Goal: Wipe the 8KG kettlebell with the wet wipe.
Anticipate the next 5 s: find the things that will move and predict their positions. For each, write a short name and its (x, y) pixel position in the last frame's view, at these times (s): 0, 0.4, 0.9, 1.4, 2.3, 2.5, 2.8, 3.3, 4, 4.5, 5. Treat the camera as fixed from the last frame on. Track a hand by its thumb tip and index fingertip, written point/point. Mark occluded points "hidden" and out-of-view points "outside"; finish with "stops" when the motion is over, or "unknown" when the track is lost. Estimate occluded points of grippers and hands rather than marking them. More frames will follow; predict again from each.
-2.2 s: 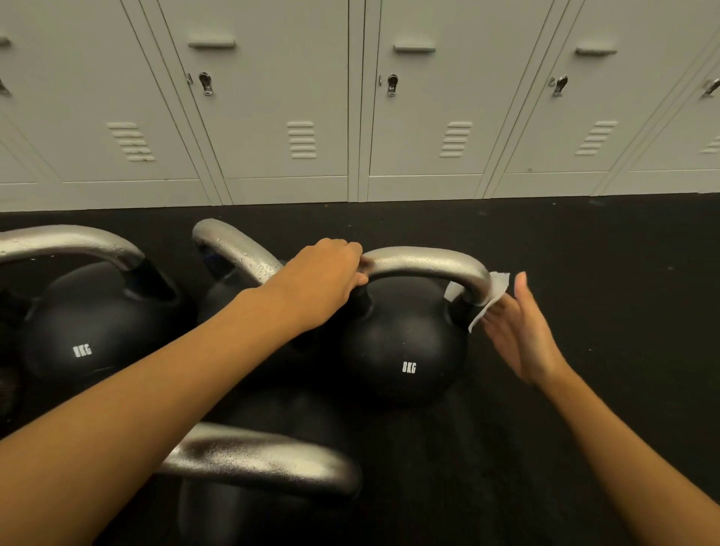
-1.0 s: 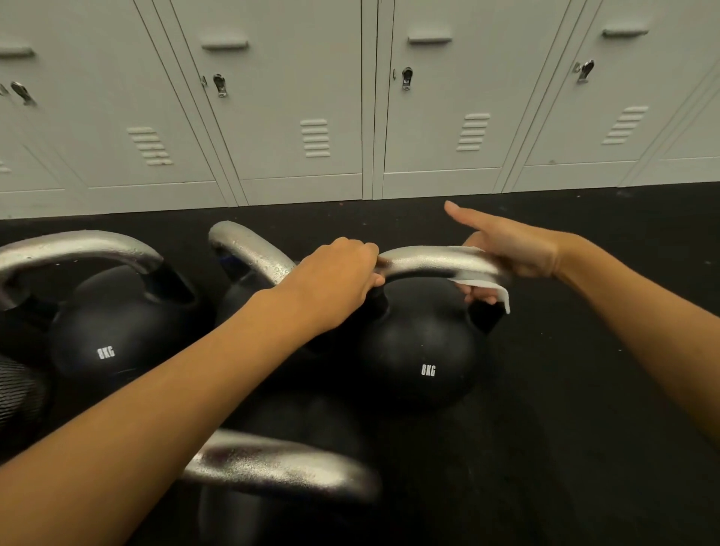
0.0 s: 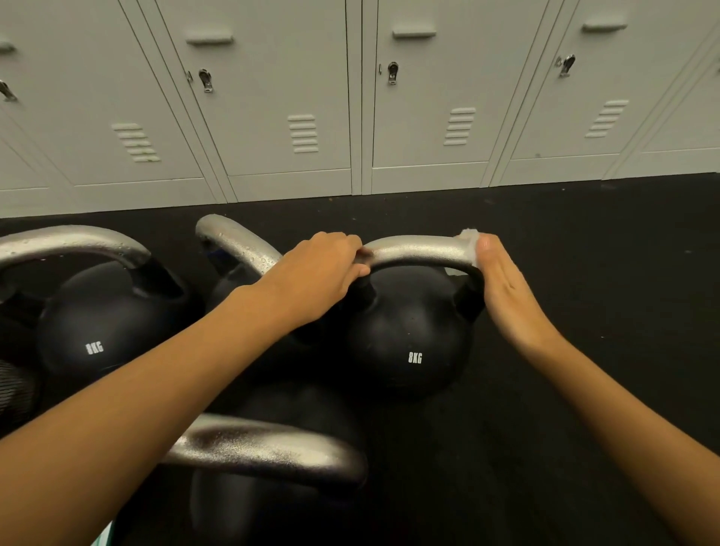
white wet wipe: (468, 245) (482, 264) (379, 245) (436, 250) (461, 254) (431, 250) (478, 264) (498, 264) (405, 249) (397, 249) (359, 302)
left hand: (370, 261)/(360, 255) (370, 261)/(364, 250) (344, 217)/(355, 205) (433, 231)/(432, 229) (456, 254)/(439, 244) (420, 263)/(419, 230) (456, 264)/(459, 237) (453, 305)/(498, 288) (411, 267)/(394, 235) (396, 264)/(392, 240) (380, 290)/(347, 281)
right hand: (486, 239)/(454, 237) (495, 260)/(471, 246) (385, 236)/(402, 250) (489, 207)/(456, 205) (537, 217)/(500, 218) (546, 233)/(510, 235) (534, 248)/(513, 246) (552, 249)/(528, 253) (494, 259)/(470, 266) (495, 269)/(479, 268) (463, 296)/(483, 268)

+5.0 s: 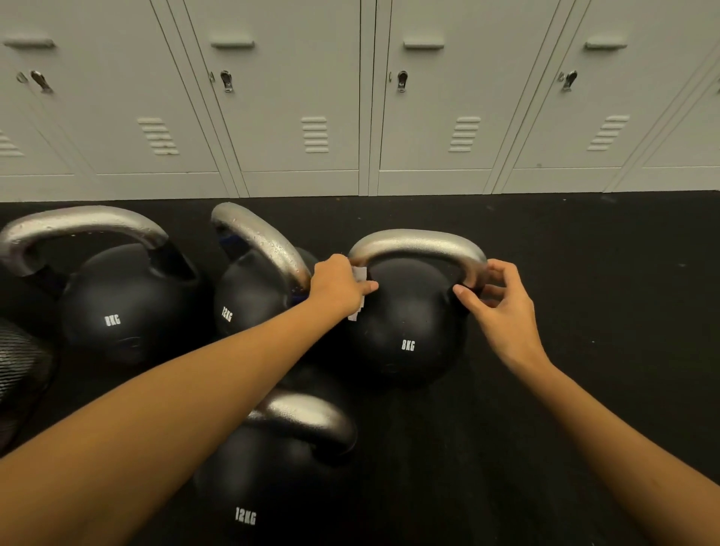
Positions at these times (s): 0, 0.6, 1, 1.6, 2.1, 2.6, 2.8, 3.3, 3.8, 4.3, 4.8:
white wet wipe: (358, 290) (365, 252) (358, 263) (358, 283) (359, 278) (346, 252) (333, 265) (303, 303) (289, 315) (298, 305) (301, 292)
left hand: (378, 280)/(348, 271) (364, 283)/(358, 278) (345, 286)/(361, 257) (325, 249)/(342, 246) (321, 245)/(337, 248) (342, 251)/(337, 245) (326, 248)/(319, 246) (285, 298)/(278, 283) (277, 322)/(280, 320) (287, 315)/(288, 308) (292, 305)/(292, 305)
right hand: (455, 288)/(475, 263) (380, 299)/(373, 267) (367, 300)/(356, 248) (353, 278)/(359, 258) (368, 269)/(366, 263) (352, 244)/(363, 198) (339, 250)/(347, 238) (331, 302)/(325, 294) (321, 297)/(310, 295) (312, 300)/(324, 273) (303, 295)/(317, 267)

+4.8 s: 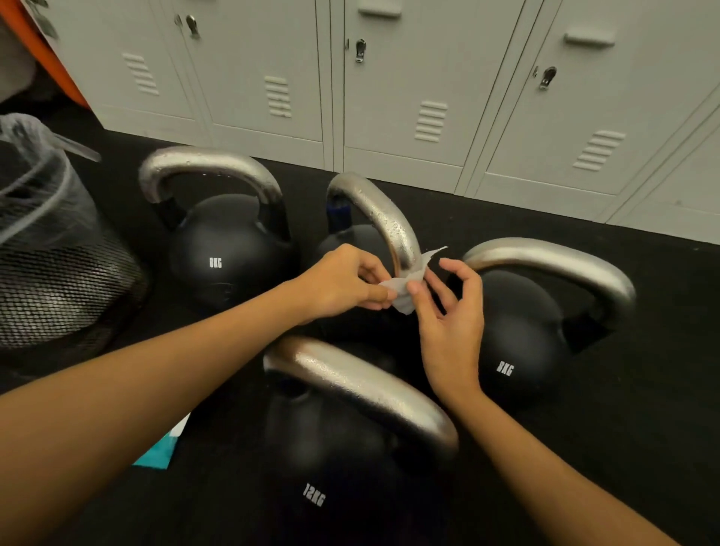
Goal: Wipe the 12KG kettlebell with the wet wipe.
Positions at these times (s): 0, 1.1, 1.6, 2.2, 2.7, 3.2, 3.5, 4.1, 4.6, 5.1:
white wet wipe: (409, 283) (401, 269) (391, 274) (411, 267) (402, 261) (408, 258) (411, 263) (390, 270) (408, 253) (401, 263)
left hand: (396, 293)/(394, 292) (362, 301)/(360, 245) (363, 308)/(362, 242) stops
right hand: (412, 286)/(436, 261) (439, 239)/(381, 259) (445, 198)/(378, 261) (448, 233)/(393, 238) (399, 273)/(423, 238) (412, 253)/(399, 255) (423, 239)/(385, 249) (433, 180)/(376, 256) (443, 213)/(384, 233) (398, 273)/(422, 233)

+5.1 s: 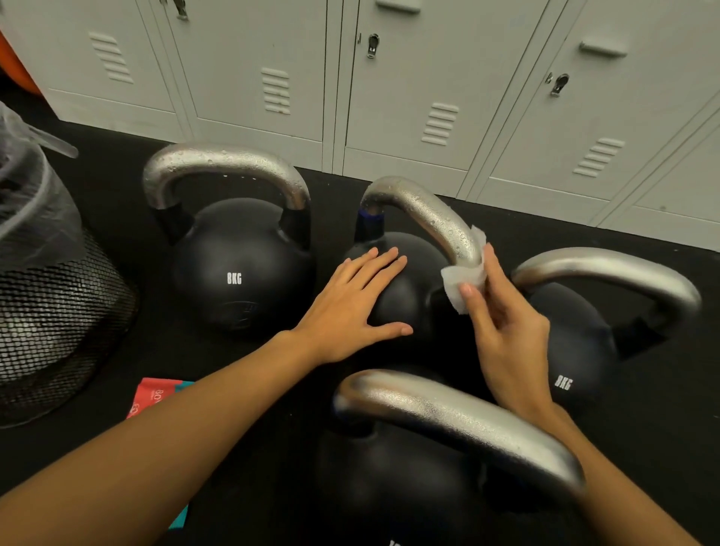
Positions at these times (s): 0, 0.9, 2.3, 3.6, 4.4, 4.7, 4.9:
white wet wipe: (466, 277) (454, 309) (448, 306) (434, 302) (427, 282) (424, 294) (418, 334)
left hand: (411, 325)/(402, 253) (409, 325)/(399, 254) (436, 318)/(429, 269) (426, 323)/(432, 274) (410, 294)/(425, 266) (409, 303)/(430, 276) (397, 342)/(421, 315)
right hand: (463, 288)/(488, 243) (444, 314)/(475, 269) (447, 320)/(469, 291) (456, 305)/(466, 267) (458, 303)/(463, 275) stops

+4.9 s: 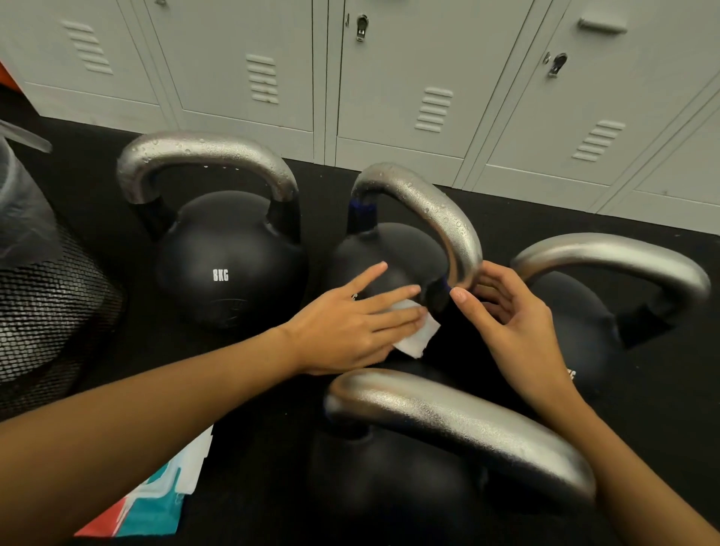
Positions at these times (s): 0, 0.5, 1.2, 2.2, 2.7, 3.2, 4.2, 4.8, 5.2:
white wet wipe: (414, 329) (426, 276) (425, 277) (452, 261) (505, 237) (568, 240) (463, 292) (460, 263) (468, 252)
left hand: (392, 337)/(417, 308) (415, 286)/(431, 263) (406, 292)/(423, 265) (438, 240)/(433, 260) (489, 248)/(469, 197) (431, 248)/(434, 240) (399, 318)/(410, 276) (400, 317)/(415, 273) (400, 317)/(417, 273)
right hand: (455, 296)/(460, 268) (457, 296)/(460, 266) (456, 296)/(463, 267) (477, 277)/(468, 241) (536, 223)/(535, 241) (589, 229)/(598, 246) (461, 285)/(466, 243) (476, 215)/(425, 253) (480, 189)/(428, 253)

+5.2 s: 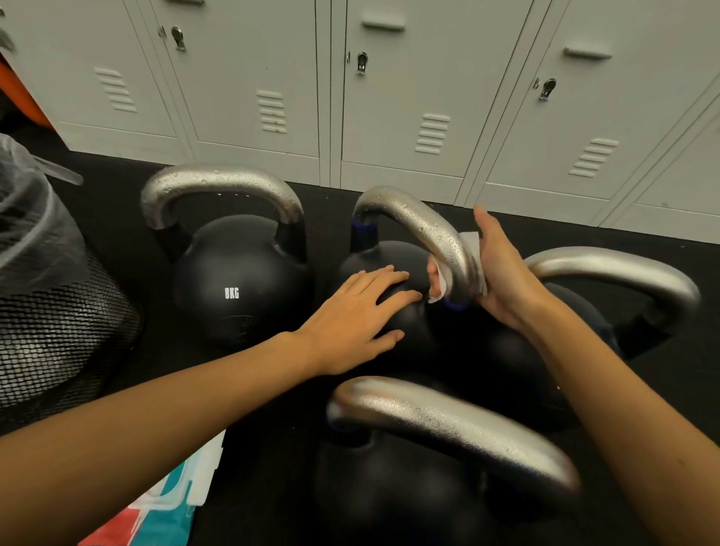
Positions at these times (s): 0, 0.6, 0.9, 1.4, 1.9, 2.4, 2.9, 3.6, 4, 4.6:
white wet wipe: (462, 267) (463, 276) (445, 267) (446, 254) (449, 252) (431, 256) (435, 252) (424, 246) (410, 232) (389, 218)
right hand: (472, 208)/(424, 268) (470, 251)/(438, 256) (446, 273)/(457, 223) (450, 251)/(448, 215) (449, 252)/(453, 233) (461, 224)/(438, 270) (441, 227)/(425, 242) (423, 204)/(407, 230) (419, 195)/(402, 236) (389, 189)/(379, 218)

